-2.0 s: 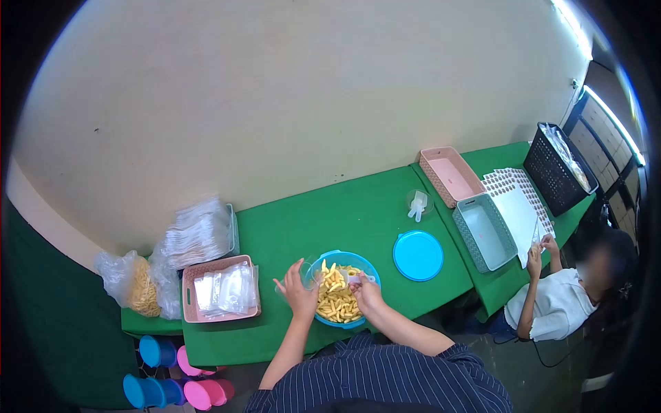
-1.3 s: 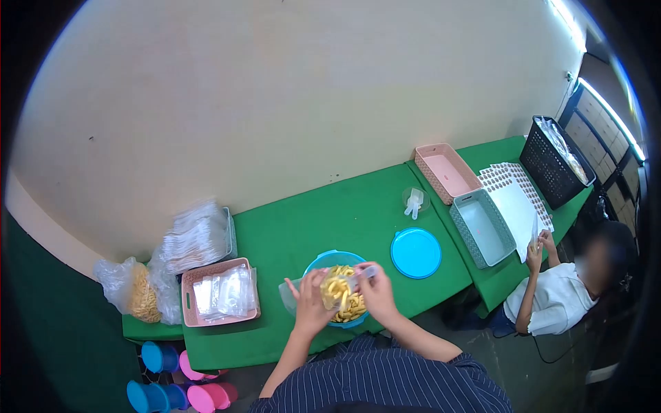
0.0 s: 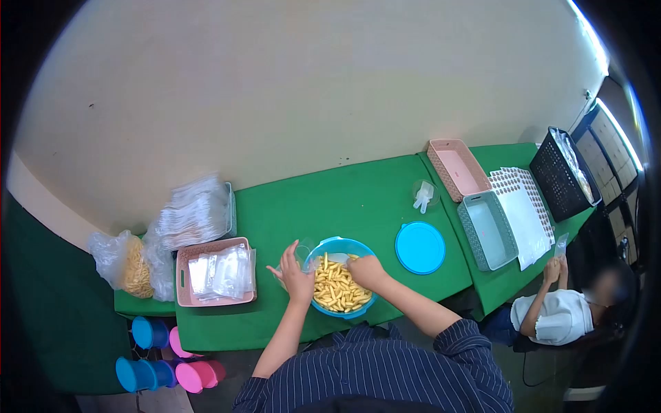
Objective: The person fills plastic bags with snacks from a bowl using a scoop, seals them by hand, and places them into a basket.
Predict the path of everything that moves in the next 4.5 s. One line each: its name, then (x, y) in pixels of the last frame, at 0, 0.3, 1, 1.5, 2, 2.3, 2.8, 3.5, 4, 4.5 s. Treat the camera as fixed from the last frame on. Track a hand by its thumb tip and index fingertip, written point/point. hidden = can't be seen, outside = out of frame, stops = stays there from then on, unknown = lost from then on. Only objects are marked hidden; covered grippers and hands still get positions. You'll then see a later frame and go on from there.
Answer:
clear plastic scoop: (341, 259) (336, 265) (336, 268) (339, 270) (361, 264) (357, 270) (354, 290) (350, 255) (345, 272) (343, 278)
clear zip bag: (303, 258) (303, 259) (306, 257) (306, 259) (318, 278) (324, 280) (297, 276) stops
left hand: (313, 264)/(295, 243) (313, 263)/(296, 243) (314, 262)/(299, 242) (317, 263)/(298, 244) (337, 287)/(314, 254) (341, 292)/(313, 259) (312, 279)/(280, 261) (315, 281)/(289, 264) stops
right hand: (351, 269)/(354, 269) (341, 273)/(352, 276) (343, 258)/(349, 258) (361, 262)/(357, 263) (393, 257)/(388, 255) (366, 282)/(368, 273) (357, 281)/(355, 279) (364, 262)/(365, 258) (362, 284)/(358, 277) (353, 285)/(354, 284)

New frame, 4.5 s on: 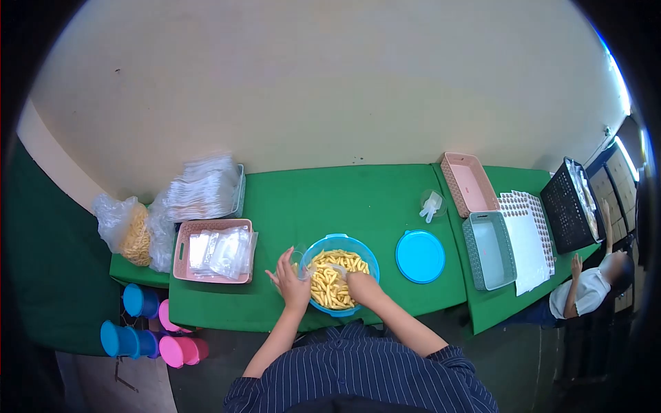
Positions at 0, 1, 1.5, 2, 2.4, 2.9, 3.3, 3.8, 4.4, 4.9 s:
clear plastic scoop: (339, 273) (331, 263) (351, 263) (352, 269) (347, 278) (369, 255) stops
clear zip bag: (299, 264) (296, 266) (305, 276) (311, 275) (272, 264) (315, 280) (318, 281) (324, 289) (329, 289) (335, 299)
left hand: (306, 271)/(291, 250) (308, 272)/(284, 251) (320, 285)/(301, 254) (326, 288)/(299, 268) (260, 260)/(264, 238) (292, 265)/(305, 249) (313, 268)/(312, 265) (314, 267)/(316, 261) (324, 271)/(324, 268) (310, 268)/(322, 267)
right hand: (348, 282)/(349, 281) (356, 255)/(351, 258) (386, 254)/(379, 258) (374, 261)/(374, 262) (355, 260)/(356, 260) (321, 267)/(320, 251) (322, 270)/(320, 263) (336, 267)/(329, 263) (334, 273)/(330, 268) (356, 263)/(340, 265)

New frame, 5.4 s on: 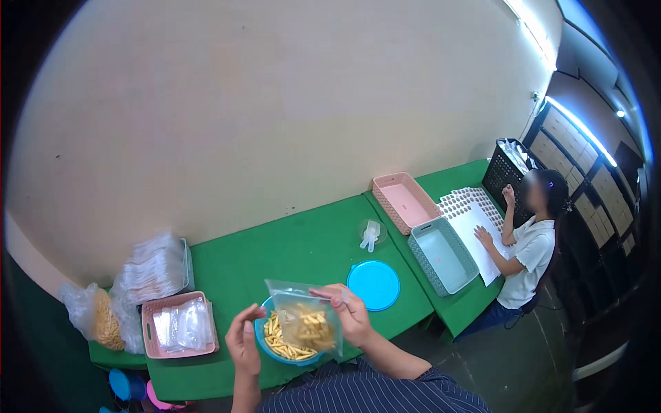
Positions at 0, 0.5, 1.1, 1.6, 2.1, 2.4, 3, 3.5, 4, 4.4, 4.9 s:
clear zip bag: (306, 320) (343, 306) (365, 305) (376, 301) (396, 282) (401, 274) (456, 241) (500, 263) stops
clear zip bag: hidden hidden hidden hidden hidden hidden (186, 324) (198, 323) (265, 329) (237, 339) (238, 335)
left hand: (247, 321)/(257, 305) (314, 326)/(302, 305) (317, 315)/(316, 312) (320, 314)/(326, 312) (340, 310)/(339, 309) (338, 308)/(344, 304) (210, 341)/(197, 335) (213, 340)/(204, 336) (256, 337)/(240, 331) (253, 348)/(248, 348) (258, 356)/(260, 349)
right hand: (333, 298)/(313, 292) (311, 313)/(325, 274) (334, 314)/(331, 308) (349, 307)/(344, 307) (352, 307)/(348, 304) (364, 297)/(353, 301) (453, 251)/(454, 253) (415, 268)/(418, 263) (302, 306)/(301, 288) (272, 341)/(269, 312) (270, 345)/(263, 328)

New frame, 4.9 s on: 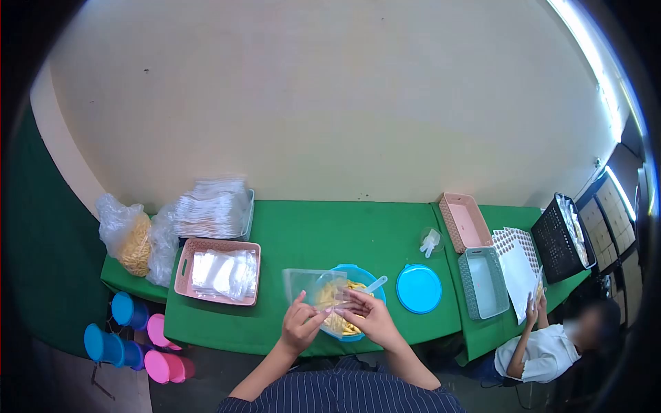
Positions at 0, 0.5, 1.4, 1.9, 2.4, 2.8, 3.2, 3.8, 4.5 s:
clear plastic scoop: (371, 288) (371, 288) (371, 288) (371, 288) (371, 288) (371, 288) (367, 298) (355, 319) (339, 282)
clear zip bag: (315, 291) (314, 305) (304, 291) (304, 285) (343, 295) (267, 266) (302, 275) (299, 278) (297, 279)
left hand: (320, 318)/(330, 311) (337, 338)/(329, 301) (310, 301)/(272, 259) (310, 295)/(261, 255) (362, 321)/(325, 258) (271, 261)/(253, 255) (326, 278)/(309, 260) (326, 279)/(311, 258) (327, 278)/(315, 259)
right hand: (343, 308)/(339, 290) (339, 309)/(342, 311) (342, 292)/(356, 270) (352, 293)/(344, 296) (342, 323)/(346, 291) (386, 281)/(399, 264) (374, 292)/(379, 286) (366, 327)/(370, 327) (349, 285)/(349, 282)

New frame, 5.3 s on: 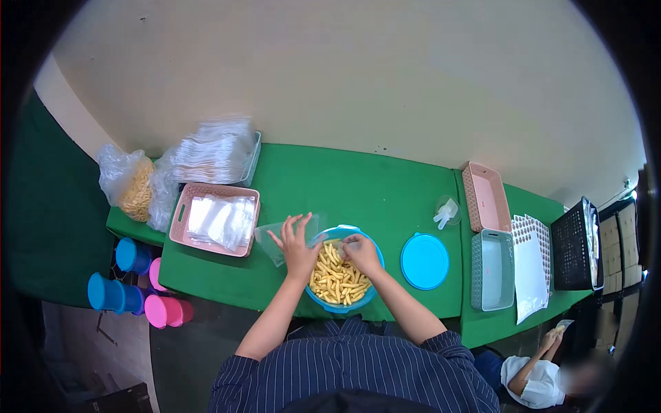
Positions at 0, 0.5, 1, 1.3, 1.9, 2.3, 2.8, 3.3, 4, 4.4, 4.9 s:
clear plastic scoop: (335, 249) (338, 255) (365, 258) (376, 249) (348, 244) (341, 254) (343, 258) (338, 256) (349, 259) (378, 243) (395, 246)
clear zip bag: (289, 237) (290, 238) (300, 233) (312, 239) (292, 236) (290, 239) (292, 239) (294, 237) (296, 234) (302, 233) (310, 241)
right hand: (339, 244)/(342, 247) (359, 245)/(353, 249) (397, 254)/(389, 257) (410, 245)/(402, 246) (358, 252)/(356, 251) (349, 264)/(355, 268) (342, 257)/(350, 265) (344, 245)/(344, 246) (378, 245)/(372, 251) (417, 235)/(407, 239) (397, 258)/(404, 246)

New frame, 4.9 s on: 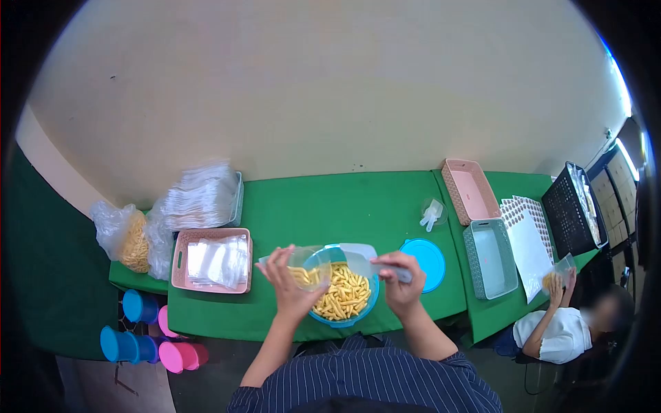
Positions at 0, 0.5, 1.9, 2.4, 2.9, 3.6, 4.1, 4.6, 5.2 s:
clear plastic scoop: (362, 260) (340, 298) (336, 272) (335, 279) (352, 270) (341, 277) (382, 258) hidden hidden
clear zip bag: (299, 268) (286, 271) (289, 271) (289, 270) (284, 273) (317, 278) (298, 269) (328, 290) (340, 292)
left hand: (325, 281)/(293, 248) (316, 273)/(291, 251) (313, 272)/(288, 251) (313, 272)/(287, 251) (313, 273)/(289, 250) (343, 297)/(313, 270) (294, 274)/(277, 243) (295, 274)/(309, 262) (333, 286)/(333, 280)
right hand: (378, 269)/(382, 257) (344, 294)/(343, 291) (350, 289)/(349, 282) (340, 281)/(345, 288) (365, 270)/(374, 272) (360, 284)/(366, 270) (415, 259)/(416, 256) (350, 282)/(354, 260) (353, 284)/(351, 281)

